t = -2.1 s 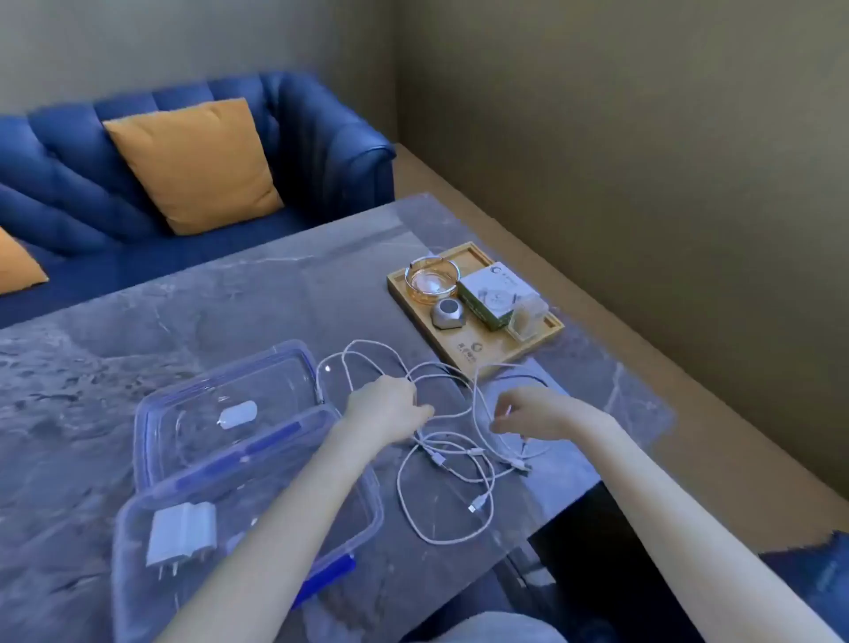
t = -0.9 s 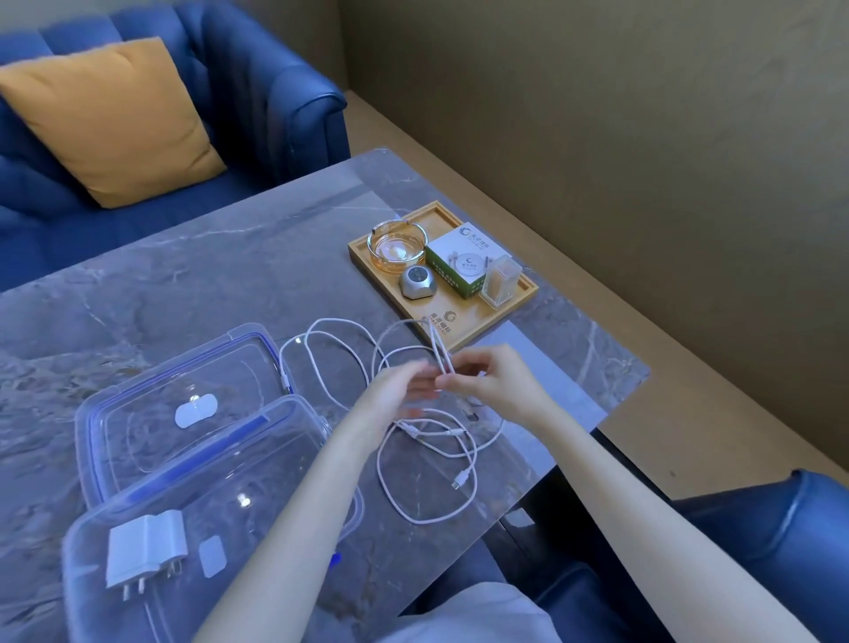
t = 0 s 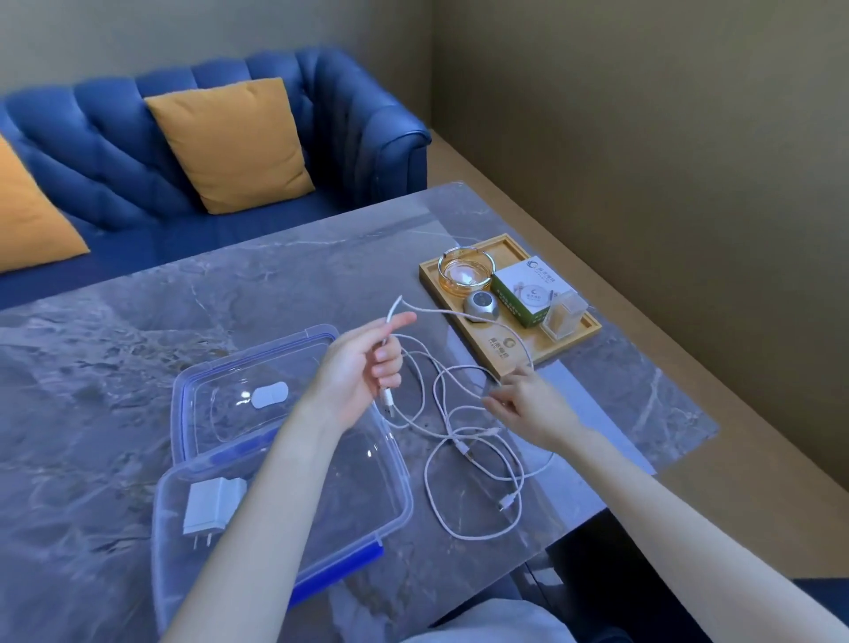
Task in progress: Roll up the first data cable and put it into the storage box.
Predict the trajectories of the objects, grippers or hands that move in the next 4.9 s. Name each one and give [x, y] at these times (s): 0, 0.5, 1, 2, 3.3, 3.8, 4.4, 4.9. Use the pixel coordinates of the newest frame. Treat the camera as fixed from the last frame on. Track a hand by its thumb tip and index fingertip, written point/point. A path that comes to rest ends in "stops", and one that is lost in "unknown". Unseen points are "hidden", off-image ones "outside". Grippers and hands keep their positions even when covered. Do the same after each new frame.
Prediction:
white data cable: [458, 325] [425, 312] [351, 370] [348, 373] [306, 368] [321, 356] [306, 368] [309, 382]
left hand: [395, 325]/[419, 316] [411, 336]/[429, 345] [345, 289]/[366, 297] [316, 299]/[342, 299] [279, 307]/[307, 314] [302, 328]/[322, 342] [301, 333]/[325, 342] [296, 340]/[317, 351]
right hand: [486, 396]/[503, 415] [439, 291]/[445, 249] [352, 400]/[347, 418] [343, 394]/[321, 425] [333, 397]/[324, 413] [353, 326]/[336, 331] [329, 388]/[344, 401] [318, 342]/[315, 376]

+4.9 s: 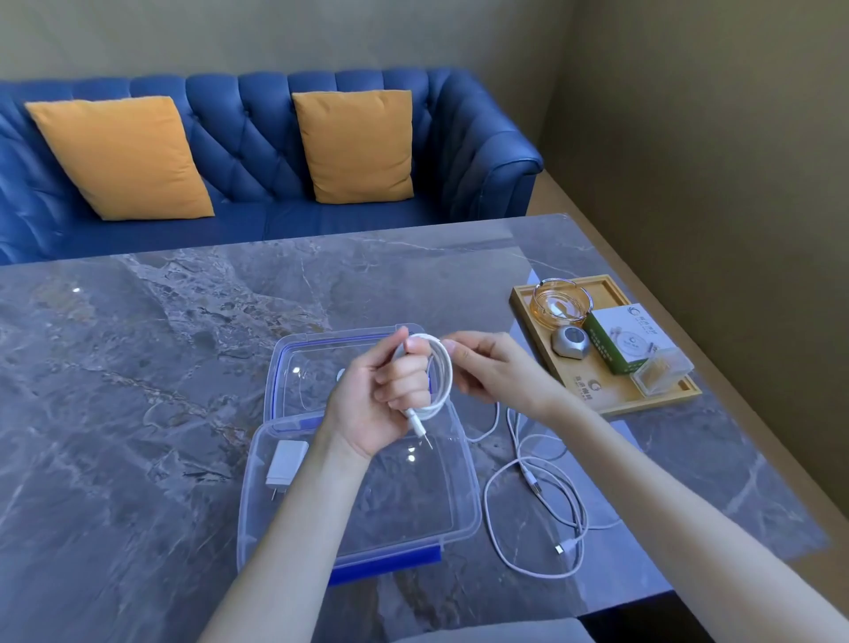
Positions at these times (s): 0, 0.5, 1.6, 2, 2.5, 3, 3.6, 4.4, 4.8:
white data cable: [427, 375] [403, 375] [467, 404] [465, 395] [456, 404] [451, 411] [440, 396] [441, 393] [450, 405]
left hand: [423, 334]/[447, 349] [377, 324]/[399, 332] [462, 362]/[473, 387] [443, 378]/[458, 407] [441, 378]/[463, 389] [438, 369]/[449, 397] [416, 357]/[425, 396] [415, 355]/[422, 392] [438, 359]/[440, 393]
right hand: [439, 340]/[432, 372] [421, 427]/[425, 441] [456, 330]/[478, 362] [475, 321]/[482, 366] [434, 332]/[449, 367] [441, 377]/[433, 386] [443, 377]/[463, 369] [462, 346]/[455, 404] [467, 358]/[493, 390]

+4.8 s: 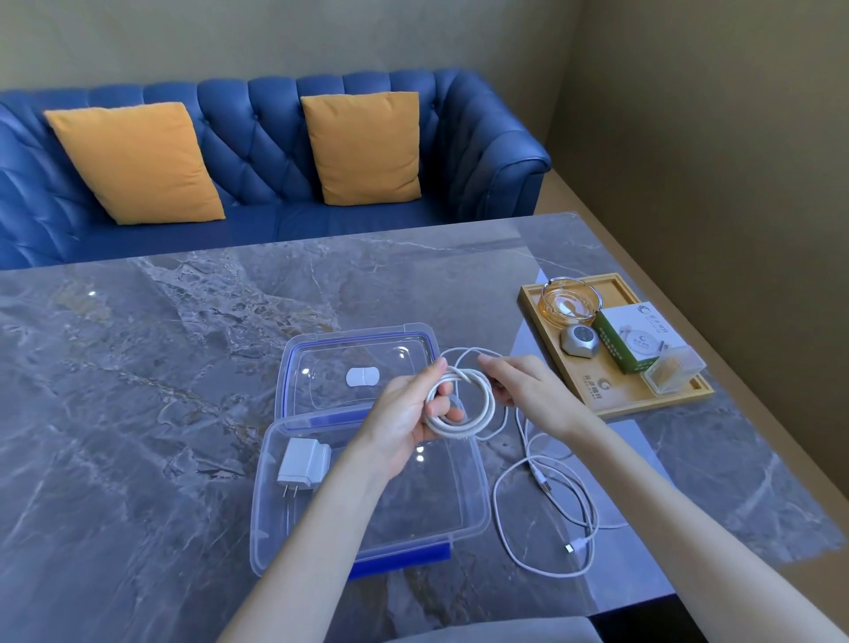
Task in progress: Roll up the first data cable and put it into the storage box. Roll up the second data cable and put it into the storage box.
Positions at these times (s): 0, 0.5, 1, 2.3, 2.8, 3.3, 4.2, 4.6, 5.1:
white data cable: [459, 402] [436, 439] [370, 452] [363, 459] stops
white data cable: [545, 516] [545, 516] [545, 516] [545, 516] [545, 516] [545, 516] [559, 512] [602, 455] [593, 378]
left hand: [447, 357]/[448, 390] [430, 398]/[438, 412] [354, 431]/[363, 430] [358, 446]/[348, 437] [434, 385]/[423, 387] [517, 475]/[533, 437] [526, 445]/[537, 447] [552, 419]/[549, 426] [559, 405]/[560, 401]
right hand: [475, 356]/[502, 388] [456, 419]/[462, 443] [386, 448]/[396, 453] [391, 433]/[394, 447] [463, 400]/[457, 388] [587, 470]/[595, 430] [603, 506]/[597, 505] [631, 421]/[615, 417] [649, 362]/[631, 355]

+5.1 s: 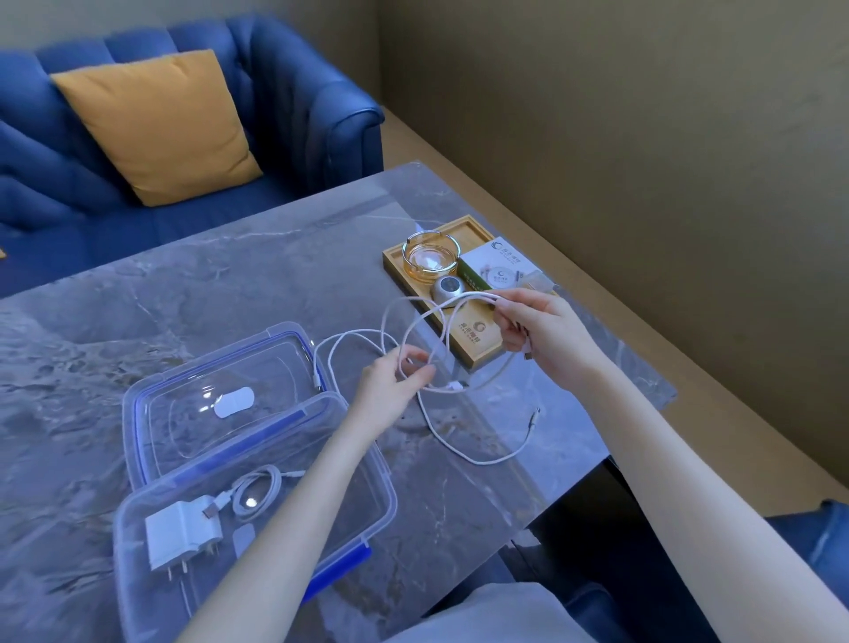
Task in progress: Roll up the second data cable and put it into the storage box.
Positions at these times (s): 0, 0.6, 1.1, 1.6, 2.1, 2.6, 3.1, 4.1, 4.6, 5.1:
white data cable: [448, 338] [432, 373] [431, 396] [418, 385] [350, 389] [366, 375] [356, 374] [345, 358] [345, 384] [326, 363]
left hand: [433, 368]/[433, 364] [377, 358]/[389, 362] [348, 340]/[359, 346] [401, 341]/[421, 356] [331, 306]/[352, 306] [372, 343]/[414, 357] [325, 301]/[350, 299] [327, 304]/[338, 307] [338, 344]/[364, 365] [313, 315]/[340, 324]
right hand: [496, 305]/[478, 303] [487, 353]/[471, 353] [495, 376]/[480, 382] [397, 303]/[380, 291] [344, 411]/[346, 438] [365, 323]/[385, 343] [339, 397]/[336, 425] [353, 365]/[340, 383] [361, 362]/[375, 363] [355, 352]/[331, 357]

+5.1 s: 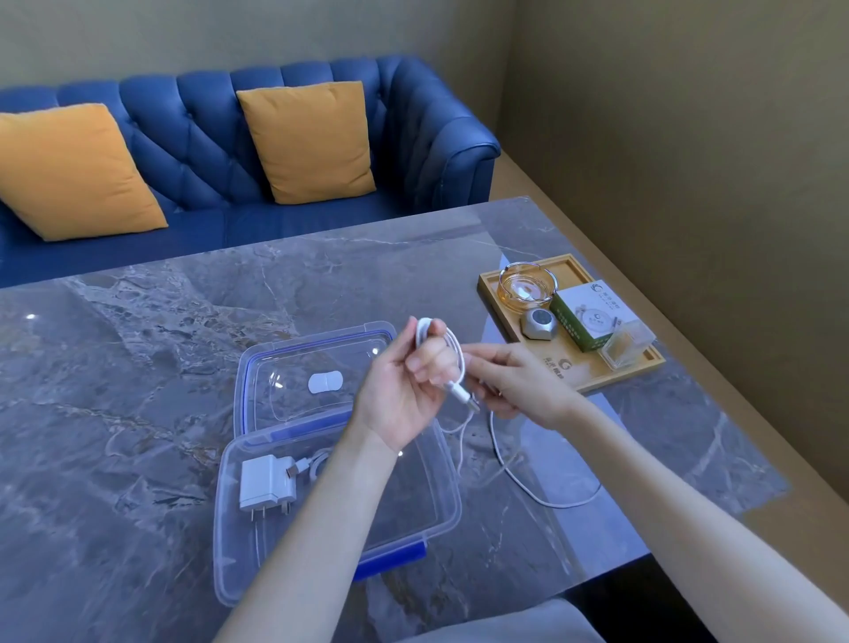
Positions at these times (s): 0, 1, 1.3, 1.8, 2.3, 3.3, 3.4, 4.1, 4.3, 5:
white data cable: [442, 358] [426, 369] [421, 380] [424, 409] [444, 399] [455, 380] [457, 380] [439, 387] [448, 403] [435, 384]
left hand: [435, 314]/[460, 326] [423, 323]/[447, 345] [398, 320]/[419, 330] [434, 370]/[448, 409] [433, 348]/[445, 383] [440, 383]/[451, 403] [441, 383]/[460, 405] [419, 379]/[422, 404] [432, 392]/[425, 423] [418, 373]/[433, 402]
right hand: [457, 357]/[434, 357] [450, 348]/[441, 373] [426, 415]/[412, 412] [427, 385]/[438, 399] [452, 353]/[453, 392] [474, 335]/[470, 365] [473, 338]/[469, 367] [463, 366]/[462, 376] [445, 346]/[448, 354] [438, 379]/[442, 381]

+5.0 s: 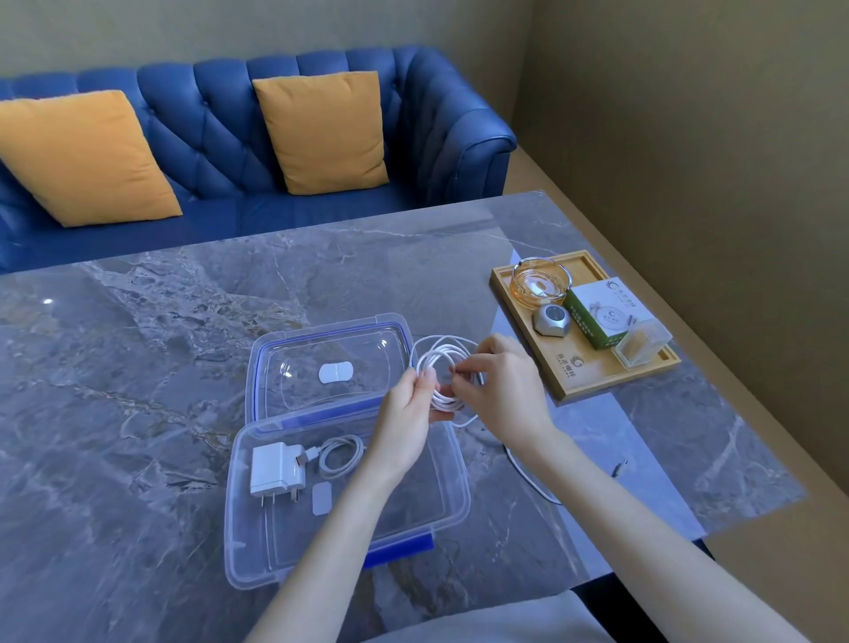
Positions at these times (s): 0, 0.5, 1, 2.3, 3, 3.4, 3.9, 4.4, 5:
white data cable: [447, 377] [453, 379] [462, 382] [401, 444] [355, 471] [364, 458] [351, 441] [365, 430] [374, 441]
left hand: [430, 366]/[445, 395] [439, 365]/[442, 393] [446, 369]/[446, 398] [389, 414]/[409, 430] [344, 443]/[355, 457] [348, 436]/[363, 444] [329, 426]/[339, 409] [351, 425]/[355, 412] [355, 431]/[363, 420]
right hand: [450, 372]/[454, 374] [455, 369]/[460, 383] [467, 361]/[478, 340] [419, 426]/[422, 437] [371, 462]/[394, 477] [375, 445]/[397, 456] [387, 437]/[372, 460] [384, 415]/[379, 422] [390, 430]/[405, 431]

